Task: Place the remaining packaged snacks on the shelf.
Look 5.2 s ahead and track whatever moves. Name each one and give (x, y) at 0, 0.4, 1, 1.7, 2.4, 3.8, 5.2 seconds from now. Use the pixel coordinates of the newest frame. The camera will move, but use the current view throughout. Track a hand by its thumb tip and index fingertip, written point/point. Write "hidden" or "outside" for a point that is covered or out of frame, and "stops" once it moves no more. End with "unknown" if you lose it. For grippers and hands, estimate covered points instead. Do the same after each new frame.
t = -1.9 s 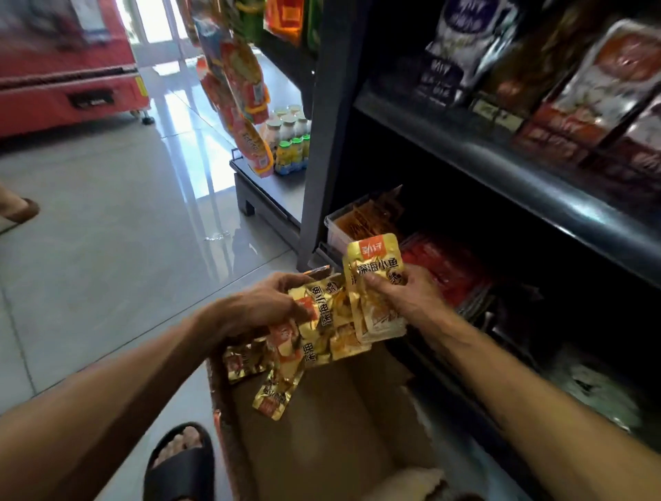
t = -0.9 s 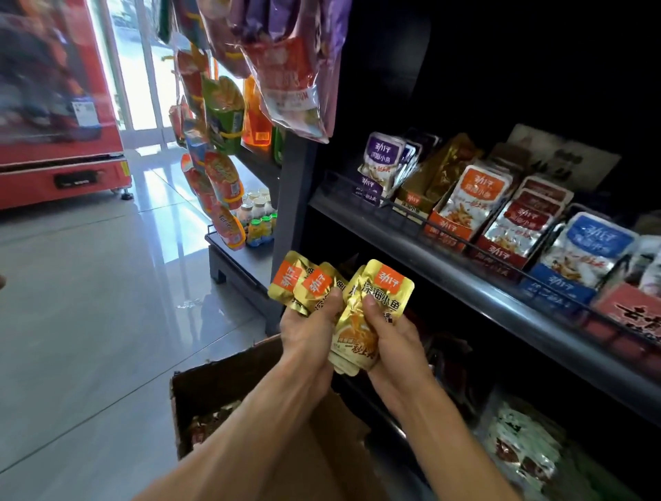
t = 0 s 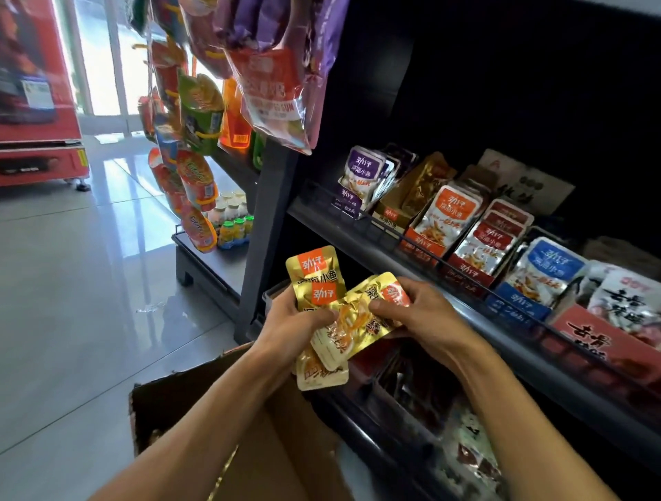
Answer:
stack of gold snack packets: (359, 318) (417, 238) (465, 159) (421, 175) (423, 177) (428, 149) hidden
bunch of gold snack packets: (317, 294) (335, 273) (386, 220) (377, 227) (374, 221) (382, 215) (432, 165)
left hand: (337, 313)/(330, 293) (345, 257)/(348, 257) (407, 223)/(400, 214) (395, 227)/(399, 222) (394, 217)/(399, 209) (399, 179)/(400, 193) (398, 218)/(396, 206)
right hand: (368, 306)/(369, 295) (434, 226)/(435, 222) (479, 153)/(482, 160) (420, 177)/(426, 155) (433, 175)/(434, 163) (396, 203)/(398, 183) (433, 156)/(443, 143)

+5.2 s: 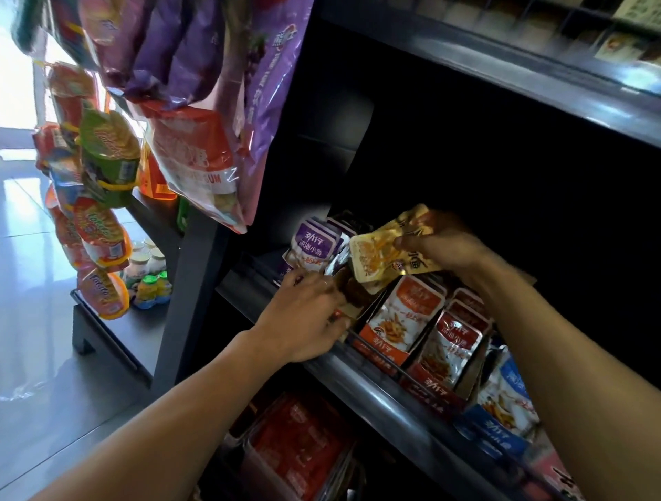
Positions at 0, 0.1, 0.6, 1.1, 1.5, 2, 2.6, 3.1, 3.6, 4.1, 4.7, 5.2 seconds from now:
bunch of gold snack packets: (393, 251) (381, 258) (364, 281) (365, 279) (368, 278) (361, 281) (369, 272) stops
left hand: (352, 315)/(350, 294) (350, 315)/(351, 297) (338, 322)/(345, 303) (339, 321)/(349, 295) (338, 323)/(348, 296) (340, 315)/(347, 288) outside outside outside outside outside outside
right hand: (394, 240)/(405, 225) (382, 250)/(389, 234) (366, 274)/(375, 236) (367, 260)/(377, 234) (374, 260)/(380, 234) (353, 274)/(363, 240) (182, 475)/(199, 415) outside outside outside outside outside

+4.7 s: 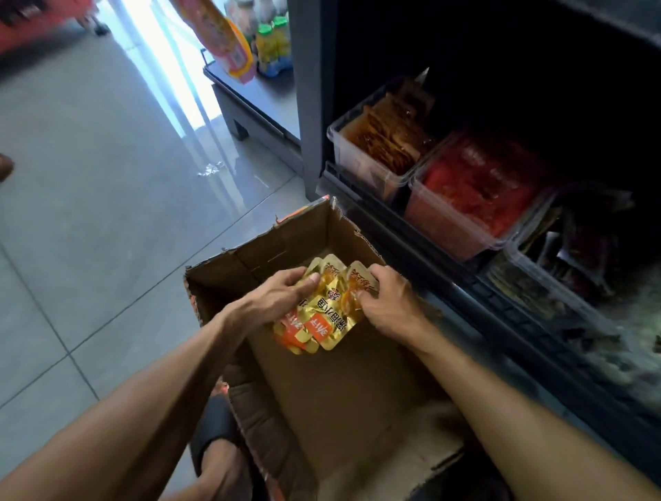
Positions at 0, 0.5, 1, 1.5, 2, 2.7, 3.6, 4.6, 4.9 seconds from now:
small stack of gold snack packets: (320, 308) (361, 310) (437, 140) (444, 202) (499, 166) outside outside outside outside
left hand: (322, 279)/(323, 285) (396, 302)/(396, 227) (441, 106)/(327, 77) (472, 107)/(417, 107) (475, 191)/(499, 83) outside outside outside outside
right hand: (355, 285)/(358, 283) (393, 278)/(383, 245) (458, 177)/(450, 153) (428, 174)/(442, 117) (491, 130)/outside unknown

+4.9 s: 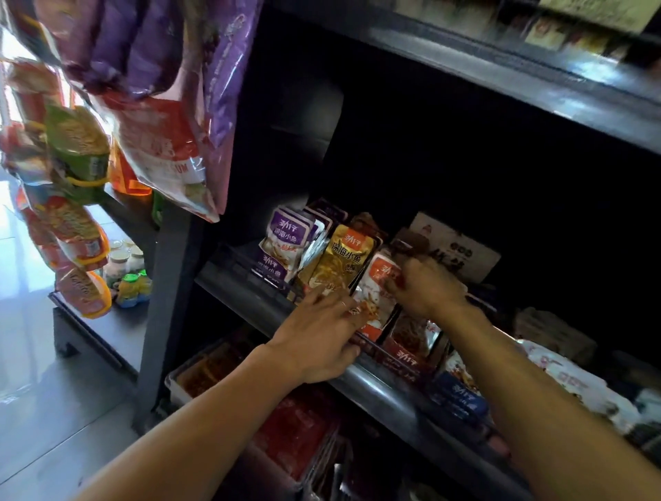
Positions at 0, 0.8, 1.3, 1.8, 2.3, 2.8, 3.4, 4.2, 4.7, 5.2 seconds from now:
left hand: (363, 341)/(372, 304) (421, 380)/(427, 333) (475, 435)/(482, 376) (583, 495)/(589, 433) outside outside outside outside outside outside
right hand: (382, 278)/(390, 266) (434, 318)/(450, 281) (495, 348)/(490, 327) (636, 408)/(627, 369) outside outside outside outside outside outside

